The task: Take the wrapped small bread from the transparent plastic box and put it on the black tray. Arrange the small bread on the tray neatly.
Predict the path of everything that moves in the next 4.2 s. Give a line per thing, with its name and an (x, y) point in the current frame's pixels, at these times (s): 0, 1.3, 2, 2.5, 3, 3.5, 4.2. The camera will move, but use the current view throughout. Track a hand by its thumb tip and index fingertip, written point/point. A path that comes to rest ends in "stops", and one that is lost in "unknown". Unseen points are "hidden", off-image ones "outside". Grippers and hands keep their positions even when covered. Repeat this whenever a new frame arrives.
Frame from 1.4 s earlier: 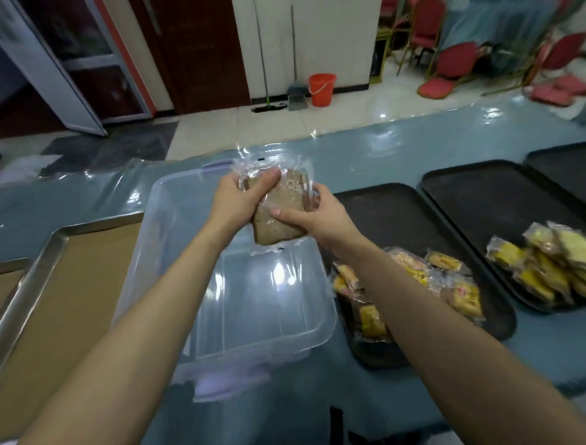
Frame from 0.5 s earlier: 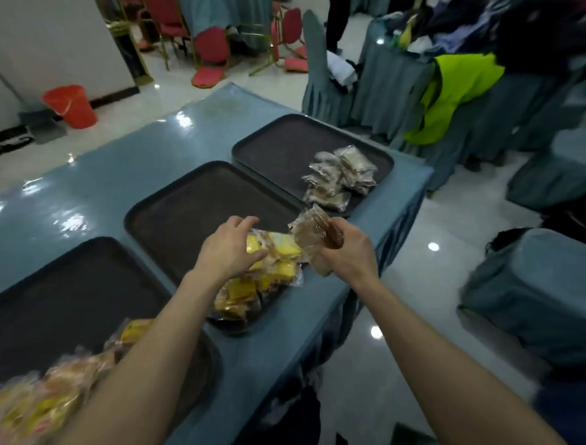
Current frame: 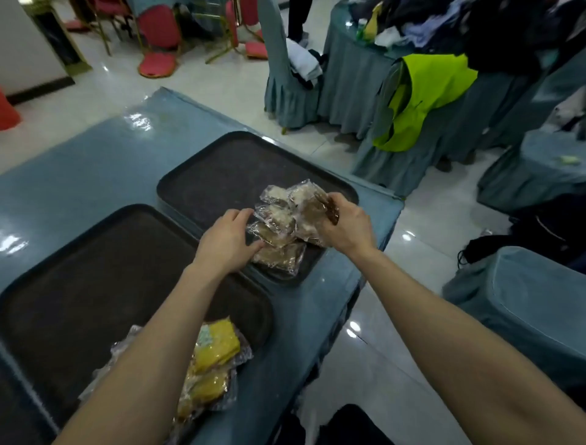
wrapped brown bread slices: (310, 211) (254, 257) hidden hidden hidden hidden hidden
left hand: (266, 242)/(251, 208) outside outside outside outside outside outside
right hand: (316, 215)/(324, 199) outside outside outside outside outside outside

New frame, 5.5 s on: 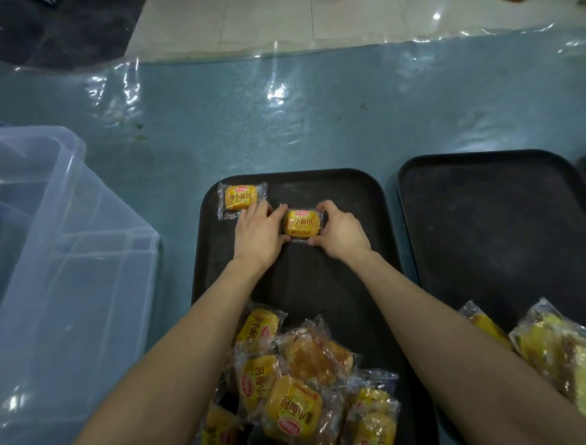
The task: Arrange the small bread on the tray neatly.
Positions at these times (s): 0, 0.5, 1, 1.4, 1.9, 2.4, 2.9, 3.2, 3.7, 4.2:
wrapped small yellow bread: (302, 223) (293, 195) stops
wrapped small yellow bread: (258, 328) (258, 328) (273, 320) (287, 274) (291, 269) (315, 269) (311, 268) (333, 256) (342, 192) (343, 191)
left hand: (287, 234)/(282, 199) (278, 220)/(272, 209) (279, 287)/(276, 295) (271, 304)/(265, 303) (283, 288)/(273, 252) (301, 281)/(302, 246) (296, 279)/(291, 239) (318, 270)/(313, 231) (323, 206)/(317, 176) (320, 221)/(300, 189)
right hand: (310, 241)/(319, 209) (312, 229)/(323, 215) (318, 293)/(315, 295) (302, 294)/(323, 261) (301, 281)/(291, 235) (319, 283)/(321, 245) (322, 282)/(324, 244) (347, 269)/(349, 232) (352, 205)/(359, 174) (338, 223)/(351, 194)

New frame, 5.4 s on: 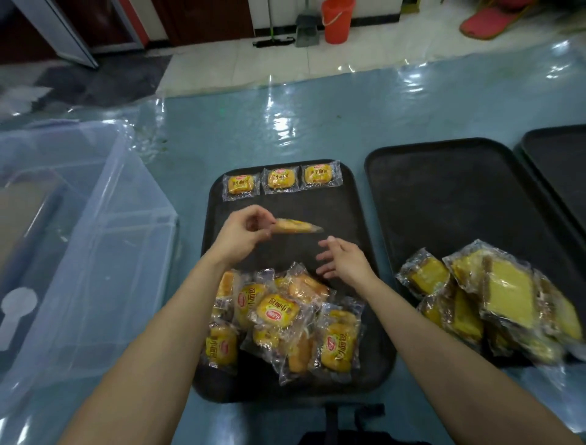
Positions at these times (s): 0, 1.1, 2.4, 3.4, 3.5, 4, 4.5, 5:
wrapped small yellow bread: (293, 226) (291, 242) (327, 197) stops
wrapped small yellow bread: (309, 289) (309, 289) (309, 289) (309, 275) (320, 253) (307, 238) (294, 248) (286, 248)
left hand: (270, 232)/(274, 224) (290, 256)/(286, 228) (316, 210)/(308, 186) (273, 262)/(274, 273) (276, 265)/(274, 279) (275, 258)/(272, 251) (263, 259)/(275, 250) (274, 261)/(273, 228)
right hand: (329, 238)/(320, 246) (307, 253)/(318, 250) (336, 212)/(343, 182) (312, 259)/(320, 262) (320, 235)/(327, 241) (322, 260)/(316, 240) (292, 254)/(305, 234) (290, 261)/(293, 228)

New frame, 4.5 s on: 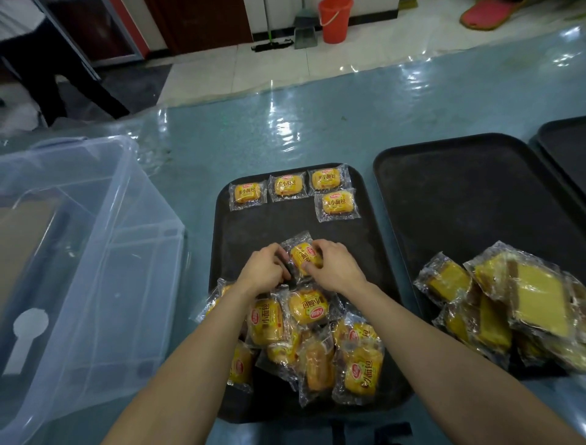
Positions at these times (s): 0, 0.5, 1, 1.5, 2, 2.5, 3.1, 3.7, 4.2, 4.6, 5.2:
wrapped small yellow bread: (305, 256) (297, 257) (287, 236) (291, 209) stops
wrapped small yellow bread: hidden hidden hidden hidden hidden hidden (234, 303) (231, 284) (241, 271) (243, 266) (238, 248)
left hand: (273, 269)/(286, 260) (285, 270)/(282, 236) (279, 248)/(269, 219) (283, 220)/(273, 196) (322, 227)/(323, 201) (297, 229)/(296, 211) (219, 297)/(227, 283) (235, 261)/(229, 264) (224, 257)/(227, 247) (238, 280)/(236, 249) (231, 257)/(227, 233)
right hand: (303, 263)/(316, 241) (301, 270)/(303, 236) (296, 245)/(297, 219) (298, 216)/(302, 191) (339, 219)/(353, 198) (331, 220)/(337, 212) (268, 286)/(268, 291) (246, 254)/(251, 267) (273, 263)/(275, 247) (252, 277)/(256, 248) (251, 260)/(255, 239)

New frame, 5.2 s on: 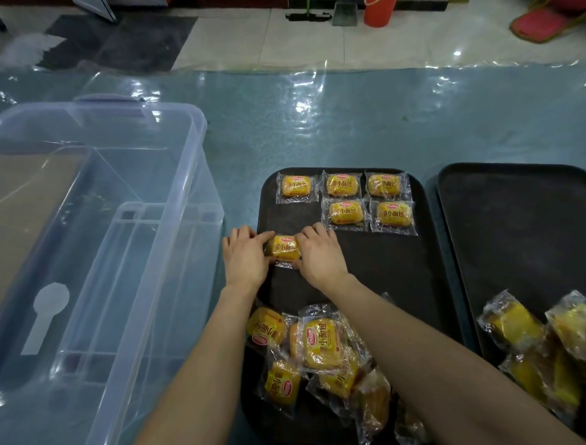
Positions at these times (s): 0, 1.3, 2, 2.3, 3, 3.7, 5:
wrapped small yellow bread: (285, 248) (292, 214) stops
wrapped small yellow bread: (266, 327) (268, 327) (290, 277) (289, 281) (293, 258) (294, 246) (292, 245)
wrapped small yellow bread: (383, 330) (383, 330) (383, 330) (383, 330) hidden hidden (412, 309)
left hand: (272, 254)/(270, 227) (250, 303)/(252, 297) (278, 294)/(281, 297) (281, 286)/(287, 246) (285, 266)/(274, 238) (282, 254)/(271, 233) (336, 326)/(360, 319)
right hand: (295, 262)/(301, 239) (303, 315)/(314, 318) (298, 283)/(319, 265) (295, 296)/(303, 263) (306, 272)/(316, 242) (309, 257)/(320, 235) (428, 304)/(430, 299)

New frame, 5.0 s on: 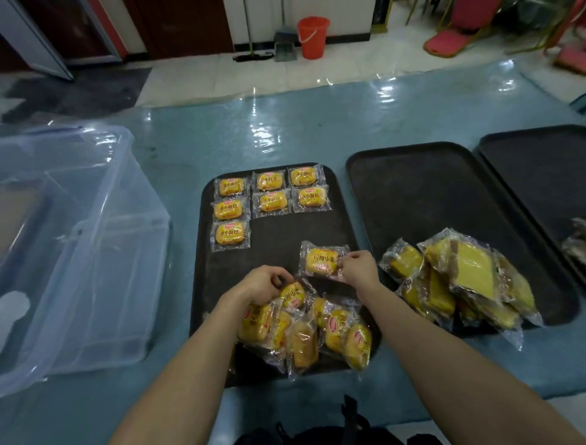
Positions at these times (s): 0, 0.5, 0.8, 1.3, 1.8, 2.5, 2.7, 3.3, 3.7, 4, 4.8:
wrapped small yellow bread: (322, 261) (316, 264) (318, 260) (322, 252) (318, 253) (276, 228) stops
wrapped small yellow bread: (293, 295) (293, 295) (293, 295) (293, 295) (293, 295) (293, 295) (293, 295) (289, 297) (328, 251) (330, 248) (330, 241)
left hand: (272, 292)/(291, 283) (296, 276)/(296, 280) (315, 265)/(302, 267) (310, 264)/(320, 238) (307, 265)/(304, 235) (263, 244)/(259, 220) (262, 242)/(258, 218) (287, 275)/(279, 278) (298, 270)/(290, 261) (329, 263)/(306, 238) (321, 252)/(313, 230)
right hand: (344, 262)/(347, 258) (335, 273)/(337, 278) (339, 266)/(344, 261) (329, 267)/(332, 233) (323, 270)/(325, 243) (283, 240)/(286, 216) (281, 239)/(287, 213) (295, 275)/(303, 282) (336, 274)/(336, 283) (344, 266)/(349, 247) (337, 257)/(339, 226)

